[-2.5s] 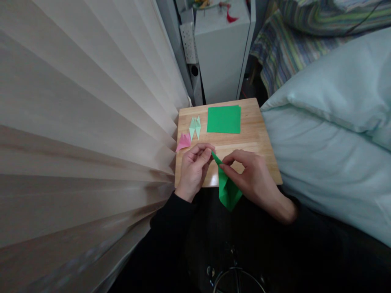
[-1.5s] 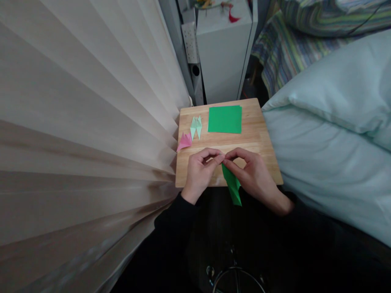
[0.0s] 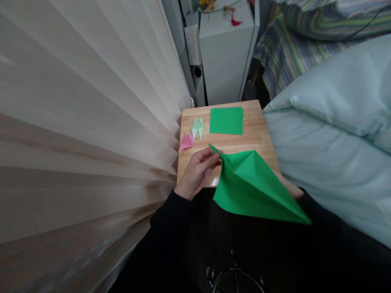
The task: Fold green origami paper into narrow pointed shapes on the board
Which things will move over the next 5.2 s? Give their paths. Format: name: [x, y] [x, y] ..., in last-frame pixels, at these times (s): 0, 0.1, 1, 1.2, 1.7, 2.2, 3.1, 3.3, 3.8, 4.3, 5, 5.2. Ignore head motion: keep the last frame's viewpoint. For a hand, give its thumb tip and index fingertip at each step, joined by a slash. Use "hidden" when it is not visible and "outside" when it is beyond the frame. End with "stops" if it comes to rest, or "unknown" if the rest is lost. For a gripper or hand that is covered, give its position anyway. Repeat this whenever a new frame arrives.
creased green origami paper: [250, 186] [250, 179] [234, 167] [231, 167] [229, 162] [230, 162] [233, 167] [232, 167] [232, 170] [232, 171] [229, 161] [229, 157]
left hand: [223, 156]/[222, 159] [222, 154]/[219, 160] [232, 162]/[228, 160] [233, 165]/[231, 161] [227, 162]/[224, 157] [227, 163]/[226, 158] [232, 169]/[230, 164] [231, 170]/[230, 164] [231, 170]/[231, 168] [233, 170]/[231, 169] [229, 168]/[221, 160] [229, 167]/[225, 162]

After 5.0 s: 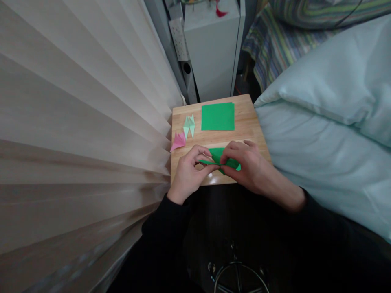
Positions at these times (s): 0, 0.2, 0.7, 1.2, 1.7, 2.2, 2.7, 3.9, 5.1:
creased green origami paper: [220, 159] [219, 155] [219, 163] [221, 160] [220, 162] [221, 165] [221, 167] [230, 179] [222, 170]
left hand: [220, 166]/[212, 158] [219, 165]/[215, 161] [219, 165]/[216, 161] [217, 163]/[214, 159] [219, 164]/[216, 160] [221, 168]/[216, 161] [220, 168]/[208, 157] [215, 173]/[213, 163] [216, 169]/[217, 164]

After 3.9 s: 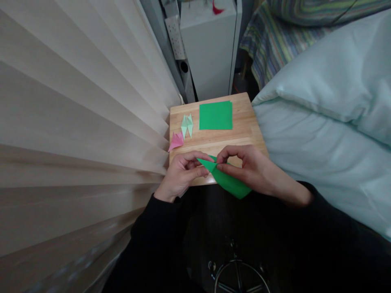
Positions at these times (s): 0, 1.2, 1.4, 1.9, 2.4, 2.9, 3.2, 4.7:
creased green origami paper: [227, 178] [220, 169] [220, 168] [219, 170] [220, 169] [221, 173] [221, 171] [215, 176]
left hand: [213, 172]/[210, 163] [213, 168]/[215, 164] [214, 169]/[217, 163] [216, 169]/[216, 163] [217, 168]/[216, 165] [218, 171]/[217, 169] [221, 173]/[211, 166] [219, 164]/[217, 166]
right hand: [218, 166]/[219, 170] [221, 167]/[223, 168] [221, 166]/[222, 168] [220, 165]/[222, 167] [220, 167]/[222, 168] [220, 169]/[217, 166] [220, 171]/[219, 172] [217, 156]/[222, 160]

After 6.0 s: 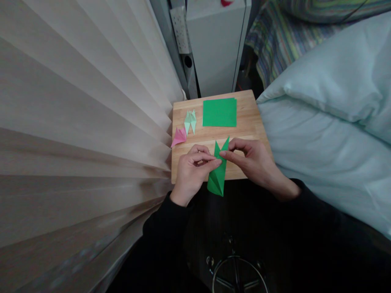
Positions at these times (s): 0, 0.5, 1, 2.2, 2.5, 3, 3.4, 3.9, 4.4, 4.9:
creased green origami paper: [218, 171] [221, 176] [226, 172] [225, 159] [224, 160] [226, 162] [226, 164] [222, 140] [223, 139] [215, 137]
left hand: [223, 161]/[219, 161] [222, 163]/[218, 168] [219, 168]/[218, 163] [220, 163]/[219, 160] [220, 164]/[224, 160] [224, 167]/[225, 158] [225, 169]/[226, 161] [215, 149]/[208, 145] [218, 150]/[212, 150] [222, 154]/[214, 152]
right hand: [218, 152]/[228, 159] [217, 154]/[227, 163] [216, 160]/[216, 164] [224, 161]/[230, 161] [225, 162]/[229, 164] [227, 161]/[230, 164] [228, 162]/[230, 165] [237, 138]/[243, 145] [216, 149]/[223, 157] [217, 151]/[219, 154]

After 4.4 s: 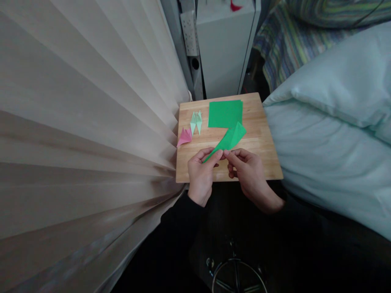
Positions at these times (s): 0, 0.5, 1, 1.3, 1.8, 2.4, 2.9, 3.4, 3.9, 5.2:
creased green origami paper: [229, 140] [222, 137] [225, 140] [225, 141] [226, 135] [225, 130] [241, 141] [222, 141] [232, 143] [199, 152]
left hand: [224, 150]/[218, 150] [229, 154]/[220, 152] [232, 156]/[217, 154] [234, 156]/[216, 154] [230, 156]/[217, 154] [219, 158]/[220, 157] [227, 157]/[229, 157] [221, 157]/[215, 153] [221, 158]/[219, 156] [222, 156]/[216, 151]
right hand: [223, 150]/[228, 158] [223, 151]/[225, 155] [227, 153]/[233, 160] [228, 151]/[234, 161] [228, 154]/[229, 157] [226, 149]/[229, 151] [228, 152]/[229, 156] [217, 161]/[221, 160] [224, 161]/[225, 165] [224, 160]/[221, 166]

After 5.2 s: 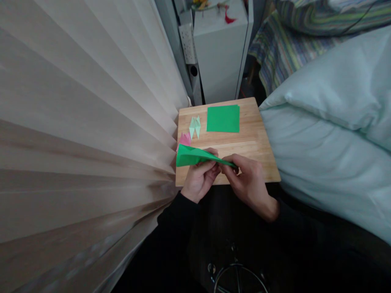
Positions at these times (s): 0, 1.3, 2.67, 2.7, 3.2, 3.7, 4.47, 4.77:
creased green origami paper: [197, 156] [200, 153] [200, 138] [200, 138] [192, 147] [218, 159] [233, 155] [228, 156]
left hand: [218, 160]/[213, 155] [227, 160]/[222, 163] [201, 148]/[203, 160] [201, 149]/[202, 160] [206, 153]/[202, 158] [223, 164]/[209, 174] [210, 148]/[225, 154] [226, 167]/[222, 161]
right hand: [221, 164]/[218, 170] [223, 156]/[227, 170] [216, 161]/[222, 169] [216, 161]/[222, 170] [220, 164]/[218, 167] [226, 158]/[232, 157] [231, 153]/[233, 150] [230, 157]/[232, 152]

